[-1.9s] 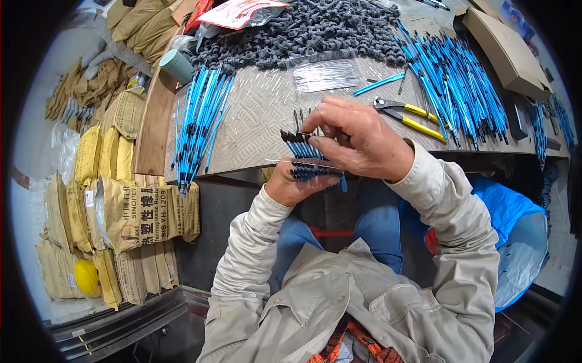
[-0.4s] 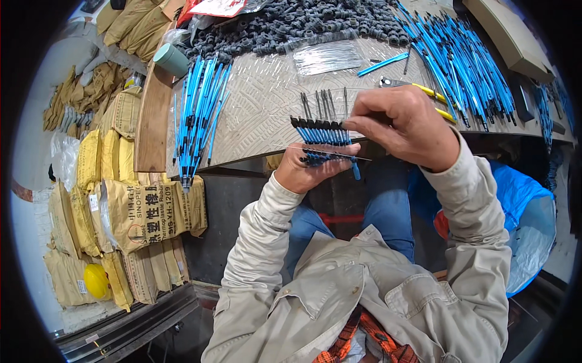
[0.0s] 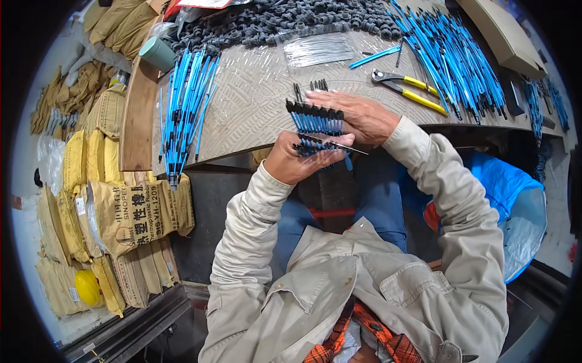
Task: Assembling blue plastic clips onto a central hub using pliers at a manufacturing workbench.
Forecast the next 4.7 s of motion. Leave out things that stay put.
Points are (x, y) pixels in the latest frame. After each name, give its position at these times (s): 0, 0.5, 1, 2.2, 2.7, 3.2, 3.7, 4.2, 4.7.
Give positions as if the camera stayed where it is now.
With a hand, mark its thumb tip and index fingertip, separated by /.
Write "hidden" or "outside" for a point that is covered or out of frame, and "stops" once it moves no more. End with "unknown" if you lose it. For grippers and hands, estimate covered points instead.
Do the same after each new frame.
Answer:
bundle of blue ribs with black tips: (318, 125) (323, 154) (325, 154) (328, 154) (327, 157) stops
left hand: (341, 156)/(348, 142) (341, 182)/(349, 160) (317, 204)/(333, 157) (313, 151)/(336, 117) unknown
right hand: (333, 120)/(313, 102) (322, 127)/(306, 117) (317, 124)/(304, 117) (323, 44)/(326, 41) (335, 59)/(332, 60) (348, 88)/(345, 86) (351, 86)/(348, 83) (338, 82)/(335, 81) (353, 79)/(347, 80)

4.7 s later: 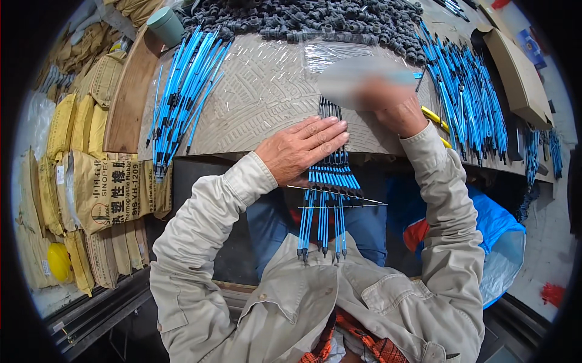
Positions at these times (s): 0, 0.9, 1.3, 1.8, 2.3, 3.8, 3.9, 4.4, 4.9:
bundle of blue ribs with black tips: (329, 177) (327, 178) (324, 179) (327, 179) (326, 177) (332, 175) (348, 197) (374, 213) (363, 223)
left hand: (321, 157)/(346, 135) (314, 168)/(345, 137) (310, 163)/(342, 136) (313, 165)/(344, 136) (325, 187)/(348, 143) (327, 173)/(333, 137) (335, 193)/(346, 157) (365, 232)/(368, 224) (255, 43)/(263, 30)
right hand: (368, 97)/(363, 96) (367, 100)/(363, 101) (361, 99)/(358, 100) (358, 97)/(357, 90) (379, 282)/(367, 266) (317, 178)/(312, 152) (352, 209)/(344, 186) (375, 208)/(365, 199) (358, 215)/(348, 205)

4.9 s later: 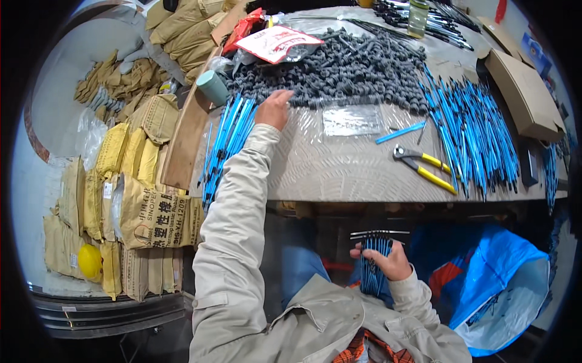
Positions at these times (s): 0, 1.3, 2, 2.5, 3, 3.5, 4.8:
bundle of blue ribs with black tips: (374, 261) (366, 272) (372, 269) (369, 271) (366, 273) (369, 269) (374, 271)
grey plastic hub: hidden (337, 234) (343, 234) (342, 240) (343, 242) (350, 241) (359, 238)
left hand: (290, 107)/(295, 96) (328, 234)/(336, 217) (331, 231)/(343, 221) (329, 235)/(344, 223) (330, 239)/(344, 225) (341, 251)/(344, 223) (360, 255)/(358, 232)
right hand: (369, 255)/(362, 246) (356, 266)/(353, 255) (359, 267)/(356, 254) (355, 271)/(355, 256) (351, 273)/(351, 259) (356, 269)/(357, 252) (361, 268)/(364, 254)

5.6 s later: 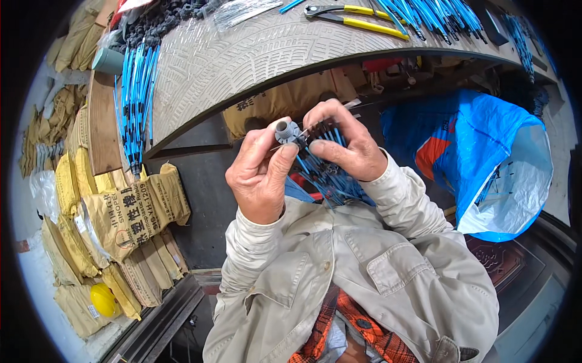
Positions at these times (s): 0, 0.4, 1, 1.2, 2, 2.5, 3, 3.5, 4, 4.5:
bundle of blue ribs with black tips: (329, 165) (324, 168) (328, 176) (323, 173) (322, 179) (334, 181) (352, 193) (352, 205) (321, 182) (318, 182)
grey plastic hub: (287, 133) (284, 144) (287, 156) (286, 155) (284, 175) (296, 178) (322, 178) (324, 183) (294, 155) (276, 151)
left hand: (292, 151)/(284, 125) (288, 161)/(285, 131) (289, 174)/(290, 143) (285, 173)/(285, 142) (284, 184)/(293, 159) (289, 180)/(304, 163) (343, 205)/(334, 165) (325, 203)/(335, 162) (305, 174)/(293, 138) (284, 165)/(274, 134)
right hand: (310, 152)/(308, 127) (309, 162)/(308, 140) (310, 168)/(305, 147) (309, 160)/(305, 146) (308, 189)/(304, 170) (319, 185)/(311, 174) (341, 193)/(325, 175) (337, 201)/(344, 179) (302, 183)/(319, 167) (309, 169)/(311, 154)

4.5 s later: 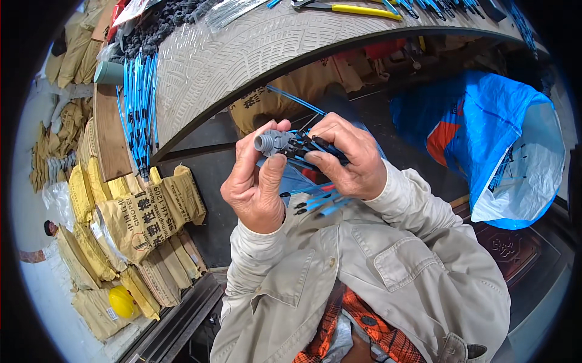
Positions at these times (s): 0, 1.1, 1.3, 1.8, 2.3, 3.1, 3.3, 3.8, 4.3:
bundle of blue ribs with black tips: (318, 172) (315, 171) (314, 171) (313, 171) (307, 173) (307, 178) (306, 181) (327, 181) (328, 185)
grey plastic hub: (273, 143) (270, 153) (278, 149) (275, 154) (265, 166) (261, 172) (266, 179) (287, 194) (279, 196)
left hand: (282, 157)/(270, 127) (270, 168)/(263, 130) (288, 161)/(274, 127) (285, 165)/(275, 134) (272, 175)/(273, 143) (263, 184)/(269, 151) (273, 186)/(275, 157) (310, 175)/(291, 173) (298, 177)/(277, 173)
right hand: (309, 159)/(309, 144) (319, 157)/(304, 134) (318, 158)/(306, 136) (321, 164)/(304, 144) (314, 174)/(298, 155) (316, 166)/(306, 163) (323, 170)/(314, 168) (329, 180)/(338, 178) (334, 171)/(330, 168)

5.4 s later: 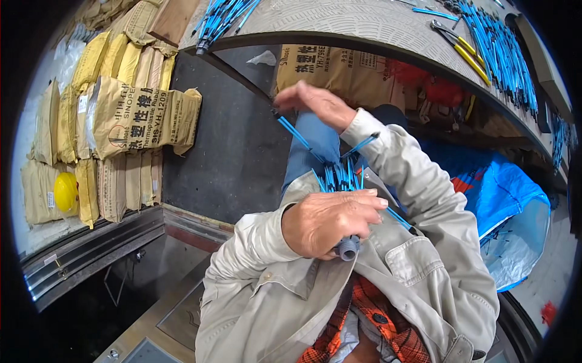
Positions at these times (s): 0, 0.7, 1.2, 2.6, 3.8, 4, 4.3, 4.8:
bundle of blue ribs with black tips: (341, 184) (354, 138) (339, 137) (340, 142) (344, 165) (344, 162) (342, 173) (334, 158)
grey plastic hub: (347, 248) (323, 137) (305, 135) (313, 152) (371, 196) (376, 199) (371, 210) (357, 194)
yellow-handled pliers: (461, 49) (461, 49) (465, 38) (387, 146) (427, 211) (430, 212) (433, 218) (417, 212)
left hand: (355, 228)/(358, 228) (345, 143)/(337, 128) (331, 138)/(322, 123) (341, 164)/(342, 125) (365, 219)/(375, 164) (363, 207)/(376, 169) (348, 215)/(360, 185) (342, 213)/(347, 178)
right hand: (299, 87)/(281, 112) (368, 96)/(361, 80) (462, 45)/(470, 41) (408, 167)/(403, 130) (447, 218)/(420, 216) (448, 219)/(420, 217) (447, 225)/(419, 221) (439, 222)/(415, 219)

